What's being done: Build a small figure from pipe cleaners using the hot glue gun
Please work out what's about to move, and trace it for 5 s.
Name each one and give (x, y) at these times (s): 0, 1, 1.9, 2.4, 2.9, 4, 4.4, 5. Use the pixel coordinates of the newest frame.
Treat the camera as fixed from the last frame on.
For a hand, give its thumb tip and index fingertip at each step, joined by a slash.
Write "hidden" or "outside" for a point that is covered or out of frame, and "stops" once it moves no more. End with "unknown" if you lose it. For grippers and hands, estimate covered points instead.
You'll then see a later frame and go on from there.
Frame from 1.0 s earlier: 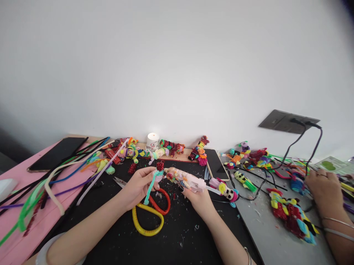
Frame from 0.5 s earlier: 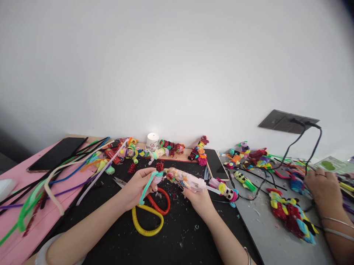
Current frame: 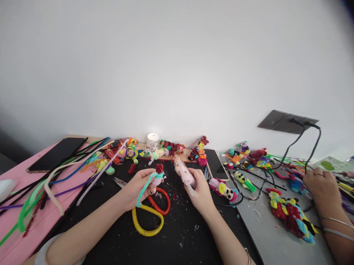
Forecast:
teal, red and pink pipe cleaner figure: (158, 177) (167, 185) (167, 195) (169, 193) (169, 188) stops
left hand: (158, 174)/(155, 177) (168, 181)/(166, 183) (166, 192)/(167, 197) (168, 189)/(167, 190) (168, 186)/(168, 182) (170, 190)/(169, 187) (171, 187)/(169, 186) (169, 186)/(167, 182)
right hand: (187, 182)/(185, 172) (179, 188)/(177, 198) (176, 189)/(175, 190) (176, 191)/(181, 193) (177, 186)/(182, 191) (176, 188)/(182, 192) (175, 188)/(181, 192) (175, 191)/(179, 197)

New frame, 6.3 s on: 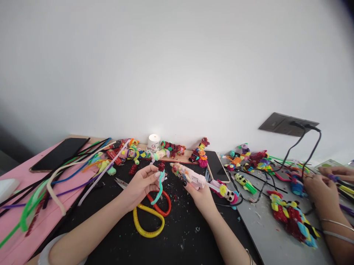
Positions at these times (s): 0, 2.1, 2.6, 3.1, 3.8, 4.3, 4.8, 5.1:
pale pink hot glue gun: (190, 176) hidden hidden hidden (177, 179) stops
teal, red and pink pipe cleaner figure: (161, 177) (162, 177) (162, 178) (163, 179) (166, 179) (168, 182) (169, 185) (169, 187)
left hand: (161, 172)/(157, 173) (163, 174)/(158, 175) (162, 174)/(158, 176) (163, 175)/(159, 176) (166, 177)/(161, 174) (167, 182)/(164, 178) (170, 184)/(165, 182) (170, 185)/(165, 183)

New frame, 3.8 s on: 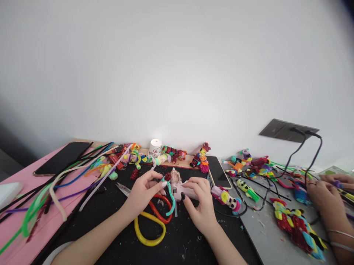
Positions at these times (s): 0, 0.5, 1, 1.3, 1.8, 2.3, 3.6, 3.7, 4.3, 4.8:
teal, red and pink pipe cleaner figure: (167, 185) (169, 187) (170, 191) (170, 192) (171, 196) (171, 198) (172, 195) stops
left hand: (167, 182)/(162, 179) (168, 187)/(165, 183) (171, 190)/(166, 187) (171, 191)/(166, 188) (172, 195)/(166, 193) (173, 196)/(166, 196) (174, 200)/(168, 198) (174, 200)/(169, 199) (175, 197)/(175, 197) (175, 198)/(170, 194)
right hand: (186, 196)/(182, 188) (181, 197)/(180, 203) (186, 193)/(184, 201) (187, 192)/(185, 201) (186, 191)/(185, 200) (185, 192)/(183, 201) stops

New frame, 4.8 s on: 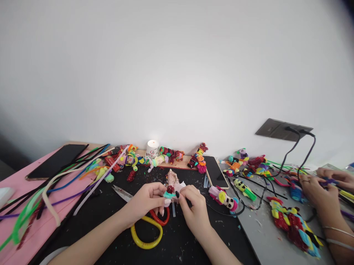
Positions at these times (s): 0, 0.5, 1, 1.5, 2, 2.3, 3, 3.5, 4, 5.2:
pale pink hot glue gun: (175, 185) (175, 185) (175, 185) (175, 185) (175, 185) (175, 189) (176, 188) (180, 185) (188, 186) (184, 187)
teal, red and pink pipe cleaner figure: (169, 196) (169, 196) (168, 194) (166, 191) (165, 190) (159, 185) stops
left hand: (172, 200)/(167, 196) (173, 200)/(172, 197) (169, 194)/(167, 193) (166, 192)/(165, 190) (165, 188)/(163, 186) (161, 179)/(158, 176) (162, 180)/(158, 180) stops
right hand: (181, 193)/(180, 205) (181, 193)/(180, 204) (181, 194)/(179, 204) (174, 204)/(172, 212) (172, 207)/(169, 214) (187, 192)/(183, 187) (186, 198)/(181, 184) (185, 193)/(184, 179) (182, 193)/(181, 187) (179, 195)/(178, 185)

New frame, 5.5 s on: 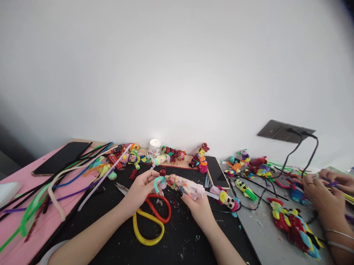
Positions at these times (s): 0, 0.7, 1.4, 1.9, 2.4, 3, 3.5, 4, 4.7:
teal, red and pink pipe cleaner figure: (160, 183) (161, 182) (161, 181) (161, 182) (160, 181) (168, 188) (169, 194) (170, 197) (169, 193)
left hand: (163, 177)/(161, 179) (163, 179)/(161, 179) (163, 178)/(161, 178) (163, 179)/(161, 179) (160, 177)/(159, 176) (167, 188)/(165, 188) (171, 189)/(167, 193) (172, 193)/(168, 201) (175, 199)/(170, 196)
right hand: (181, 194)/(179, 181) (181, 192)/(181, 181) (181, 192)/(179, 180) (183, 191)/(181, 183) (190, 191)/(188, 176) (180, 197)/(179, 205) (186, 190)/(182, 200) (184, 191)/(182, 202) (183, 194)/(176, 202)

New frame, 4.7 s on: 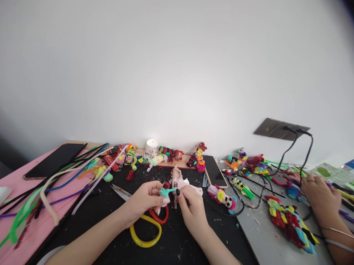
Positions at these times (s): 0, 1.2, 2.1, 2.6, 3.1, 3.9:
teal, red and pink pipe cleaner figure: (165, 193) (168, 192) (167, 195) (168, 195) (160, 185) (160, 184)
left hand: (171, 200)/(166, 196) (169, 191)/(166, 192) (169, 193)/(164, 197) (167, 194)/(165, 194) (163, 181)/(160, 186) (162, 179)/(160, 182)
right hand: (179, 194)/(173, 203) (180, 192)/(180, 205) (178, 194)/(178, 206) (171, 208)/(167, 216) (189, 191)/(187, 177) (189, 191)/(186, 177)

